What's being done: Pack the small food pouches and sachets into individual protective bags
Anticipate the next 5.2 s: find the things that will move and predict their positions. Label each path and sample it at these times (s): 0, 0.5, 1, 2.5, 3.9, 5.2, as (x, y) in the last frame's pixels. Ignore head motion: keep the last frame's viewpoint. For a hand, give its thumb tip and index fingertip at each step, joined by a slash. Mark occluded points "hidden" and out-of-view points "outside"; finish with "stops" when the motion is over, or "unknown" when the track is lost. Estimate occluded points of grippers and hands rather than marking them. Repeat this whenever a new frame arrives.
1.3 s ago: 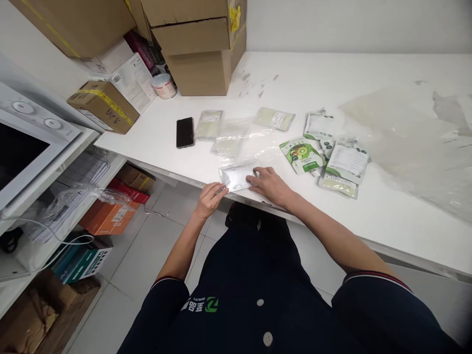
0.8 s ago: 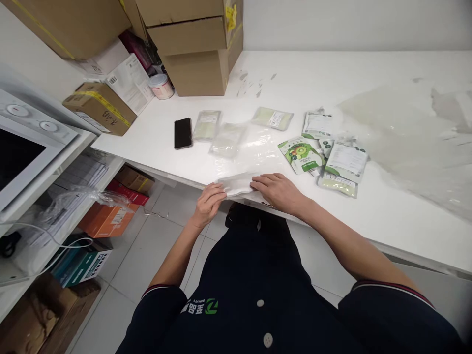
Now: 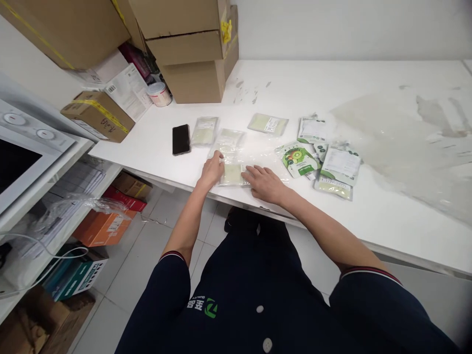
silver-backed powder sachet: (237, 174) (238, 192) (238, 171) (250, 192) (209, 184) (208, 155)
clear bubble wrap bag: (247, 162) (250, 176) (244, 170) (254, 183) (211, 184) (208, 155)
clear bubble wrap bag: hidden hidden hidden hidden (374, 115) (379, 126)
left hand: (223, 164)/(224, 157) (229, 197)/(233, 184) (230, 172)/(220, 161) (252, 176)/(254, 159) (205, 173)/(202, 168) (218, 175)/(221, 170)
right hand: (251, 187)/(243, 175) (265, 190)/(251, 188) (253, 160)/(249, 155) (269, 168)/(267, 157) (234, 175)/(235, 167) (409, 136)/(404, 135)

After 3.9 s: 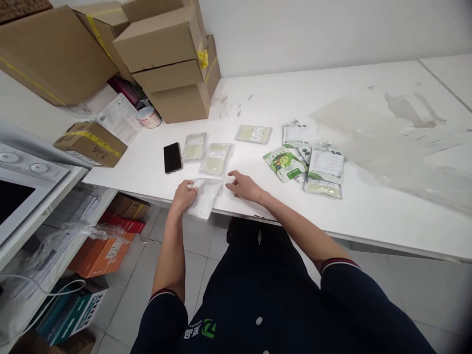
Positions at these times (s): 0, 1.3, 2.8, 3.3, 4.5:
silver-backed powder sachet: (204, 198) (199, 170) stops
clear bubble wrap bag: (205, 198) (199, 170) stops
labelled pale green powder sachet: (253, 134) (253, 134) (253, 134) (253, 134) (276, 122)
clear bubble wrap bag: (343, 120) (354, 127) (261, 180) (249, 178) (244, 174)
left hand: (198, 188)/(195, 183) (211, 188)/(213, 184) (229, 166)/(230, 166) (258, 204)/(253, 188) (226, 214)/(230, 204)
right hand: (225, 187)/(226, 179) (382, 132)/(378, 131) (282, 197)/(287, 201) (259, 216)/(261, 220) (292, 144)/(283, 145)

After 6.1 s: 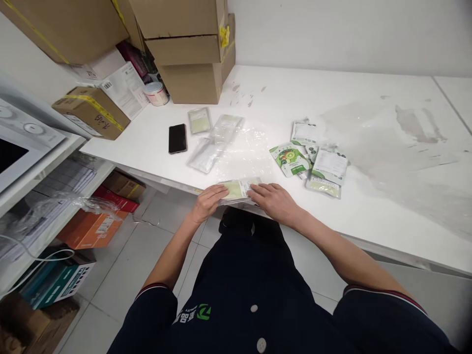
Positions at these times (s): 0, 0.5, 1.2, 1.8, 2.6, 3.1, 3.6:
labelled pale green powder sachet: (239, 190) (238, 170) (237, 185) (236, 167) (239, 184) (243, 185) (245, 186)
clear bubble wrap bag: (243, 162) (243, 159) (245, 169) (242, 165) (245, 172) (246, 176) (246, 178)
left hand: (222, 198)/(229, 193) (224, 162)/(219, 158) (219, 189)/(225, 173) (223, 171)/(218, 168) (243, 164)/(230, 168) (247, 168)/(239, 166) unknown
right hand: (258, 200)/(249, 191) (257, 158)/(257, 153) (267, 184)/(250, 181) (251, 157)/(249, 145) (247, 190)/(244, 188) (264, 154)/(263, 156) (266, 147)/(259, 146)

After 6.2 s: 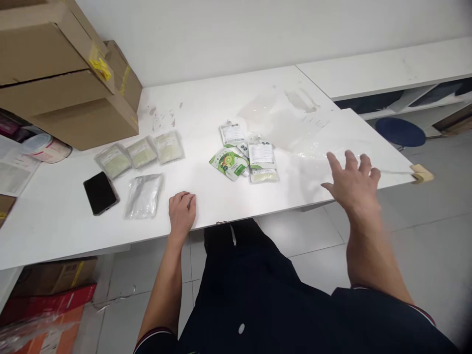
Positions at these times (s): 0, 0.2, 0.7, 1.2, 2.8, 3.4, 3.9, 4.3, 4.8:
green and white food pouch: (229, 162) (229, 162) (229, 162) (229, 162) (254, 161) (213, 208) (213, 212) (213, 219) (210, 198)
clear bubble wrap bag: (273, 120) (273, 120) (273, 120) (292, 102) (221, 178) (213, 180) (213, 181) (211, 186) (212, 182)
left hand: (194, 198)/(196, 197) (194, 199)/(196, 196) (194, 200)/(197, 197) (191, 198)/(193, 195) (228, 229)/(227, 215) (191, 236)/(197, 229) (192, 230)/(203, 217) (193, 233)/(198, 231) (191, 187)/(190, 193)
right hand: (320, 174)/(325, 157) (339, 174)/(328, 172) (281, 138)/(287, 130) (277, 111)/(274, 118) (270, 155)/(263, 148) (222, 199)/(220, 196) (228, 225)/(224, 208) (243, 212)/(229, 212) (223, 186)/(221, 178)

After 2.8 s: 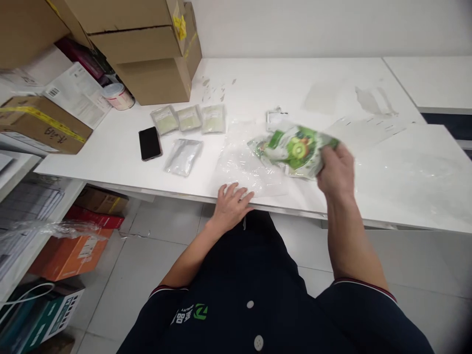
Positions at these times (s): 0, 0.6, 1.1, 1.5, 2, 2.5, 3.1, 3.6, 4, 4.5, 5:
green and white food pouch: (296, 149) (238, 184) (238, 187) (237, 193) (237, 175) (235, 172) (229, 169) (235, 169) (238, 183) (236, 182) (234, 186)
clear bubble wrap bag: (251, 162) (242, 161) (242, 162) (239, 166) (240, 163) (239, 163) (237, 168) (243, 165) (242, 176) (237, 174) (234, 183)
left hand: (249, 206)/(251, 193) (213, 200)/(220, 196) (215, 197)/(228, 189) (219, 197)/(222, 198) (225, 158)/(222, 164) (224, 159)/(225, 161) (214, 170)/(203, 162) (223, 162)/(218, 157) (237, 176)/(223, 180) (235, 180)/(229, 159) (236, 185)/(230, 151)
right hand: (322, 144)/(315, 136) (251, 178)/(249, 175) (251, 202)/(250, 186) (269, 194)/(255, 191) (256, 166)/(255, 158) (256, 180)/(244, 172) (246, 154)/(243, 151) (233, 187)/(228, 174) (262, 173)/(265, 166) (255, 159)/(253, 149) (246, 169)/(246, 152)

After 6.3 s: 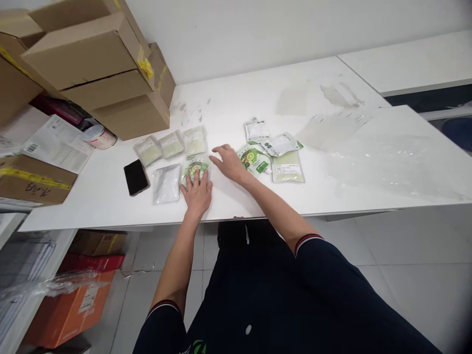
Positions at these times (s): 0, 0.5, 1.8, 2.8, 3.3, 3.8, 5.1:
green and white food pouch: (254, 159) (254, 159) (254, 159) (288, 136) (234, 199) (237, 199) (229, 177)
clear air-column wrap bag: (333, 129) (333, 130) (227, 173) (232, 179) (231, 174) (233, 174) (226, 160)
left hand: (210, 183)/(206, 171) (209, 183)/(205, 170) (211, 206)/(195, 190) (222, 225)/(219, 208) (215, 221)/(221, 218) (217, 221)/(221, 221) (214, 195)/(219, 177)
right hand: (214, 156)/(215, 151) (324, 144)/(323, 143) (250, 128)/(243, 135) (311, 143)/(303, 155) (246, 184)/(257, 194) (254, 184)/(260, 187) (237, 163)/(240, 163)

